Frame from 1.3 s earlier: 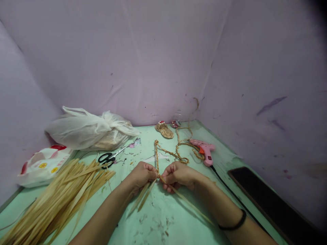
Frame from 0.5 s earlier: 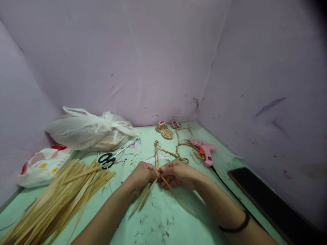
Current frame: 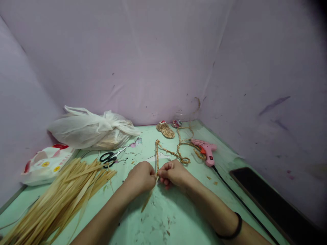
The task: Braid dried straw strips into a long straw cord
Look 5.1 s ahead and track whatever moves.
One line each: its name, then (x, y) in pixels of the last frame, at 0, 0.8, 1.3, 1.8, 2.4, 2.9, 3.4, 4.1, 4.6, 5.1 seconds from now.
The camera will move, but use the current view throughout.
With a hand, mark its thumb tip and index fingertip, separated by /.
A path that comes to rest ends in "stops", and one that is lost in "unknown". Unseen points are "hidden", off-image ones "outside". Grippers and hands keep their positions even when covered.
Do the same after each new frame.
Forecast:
left hand: (157, 178)/(153, 184) (161, 171)/(162, 174) (153, 177)/(153, 179) (157, 177)/(156, 180) (157, 176)/(155, 177) (153, 180)/(152, 183) (166, 188)/(165, 191) (155, 181)/(154, 183) stops
right hand: (159, 173)/(159, 177) (159, 174)/(160, 175) (162, 176)/(160, 180) (162, 178)/(162, 183) (168, 161)/(166, 166) (158, 176)/(160, 179) (159, 177)/(158, 177) (164, 181)/(160, 183) (161, 193)/(158, 193) (162, 178)/(160, 179)

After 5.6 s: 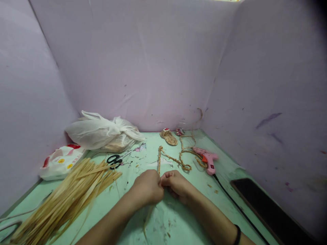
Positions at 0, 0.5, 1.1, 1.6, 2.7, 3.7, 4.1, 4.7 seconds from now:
left hand: (159, 193)/(159, 195) (160, 177)/(161, 183) (163, 180)/(163, 187) (164, 180)/(164, 187) (158, 185)/(160, 186) (153, 186)/(153, 189) (164, 199)/(163, 198) (159, 190)/(160, 190)
right hand: (162, 186)/(161, 186) (161, 183)/(161, 184) (161, 184)/(162, 183) (162, 182)/(163, 181) (161, 203)/(158, 203) (163, 186)/(161, 188) (162, 187)/(160, 186) (165, 186)/(162, 192)

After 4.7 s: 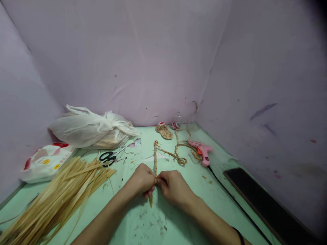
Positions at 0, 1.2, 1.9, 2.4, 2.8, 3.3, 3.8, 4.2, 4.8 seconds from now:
dried straw strip: hidden hidden hidden hidden hidden (77, 214) (128, 217) (147, 213) (148, 216)
left hand: (154, 185)/(156, 185) (156, 180)/(156, 181) (151, 185)/(153, 189) (125, 166)/(125, 168) (86, 172)/(86, 172) (95, 174)/(96, 176) (148, 184)/(147, 187) (155, 178)/(151, 182) (155, 183)/(151, 187)

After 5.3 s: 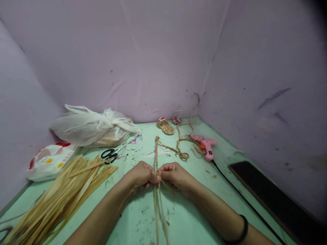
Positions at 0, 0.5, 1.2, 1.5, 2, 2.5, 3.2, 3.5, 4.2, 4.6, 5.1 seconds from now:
dried straw strip: (156, 211) (155, 212) (150, 211) hidden hidden hidden hidden hidden hidden hidden hidden
dried straw strip: hidden hidden hidden hidden hidden hidden hidden hidden (77, 188) (126, 190) (136, 196)
left hand: (160, 180)/(154, 181) (164, 181)/(163, 178) (159, 177)/(157, 180) (160, 180)/(158, 180) (159, 180)/(158, 179) (159, 179)/(159, 180) (109, 163)/(108, 165) (83, 171)/(86, 171) (84, 166)/(89, 166) (132, 171)/(137, 174) (146, 180)/(149, 181)
right hand: (159, 176)/(159, 177) (159, 175)/(160, 176) (157, 176)/(161, 176) (165, 177)/(163, 180) (164, 191)/(161, 191) (160, 172)/(161, 177) (156, 178)/(162, 182) (153, 178)/(163, 184) (153, 178)/(163, 184) (157, 177)/(161, 183) (159, 176)/(162, 182)

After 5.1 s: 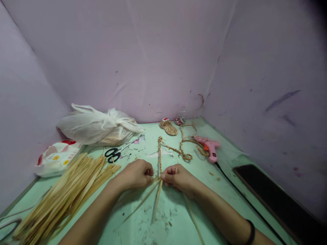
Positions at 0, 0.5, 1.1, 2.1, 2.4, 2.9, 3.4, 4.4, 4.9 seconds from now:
dried straw strip: (139, 195) (135, 207) (147, 214) (149, 212) (141, 211) (147, 213) (165, 214) (191, 207) (191, 203)
left hand: (149, 180)/(152, 181) (152, 183)/(154, 185) (159, 183)/(156, 185) (158, 179)/(155, 180) (157, 180)/(156, 182) (159, 179)/(157, 182) (160, 180)/(159, 182) (170, 176)/(166, 181) (164, 177)/(158, 176)

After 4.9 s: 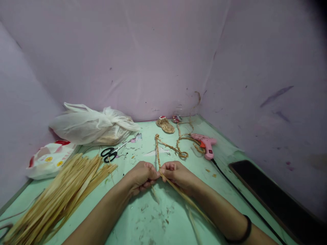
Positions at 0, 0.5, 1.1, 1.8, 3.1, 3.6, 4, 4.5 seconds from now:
left hand: (160, 175)/(155, 174) (159, 178)/(157, 178) (161, 180)/(160, 180) (159, 181)/(159, 179) (134, 172)/(132, 176) (95, 172)/(98, 172) (105, 170)/(104, 171) (95, 169)/(92, 170)
right hand: (159, 173)/(163, 177) (161, 176)/(163, 176) (166, 178)/(167, 181) (159, 189)/(156, 194) (159, 179)/(159, 182) (155, 180)/(159, 184) stops

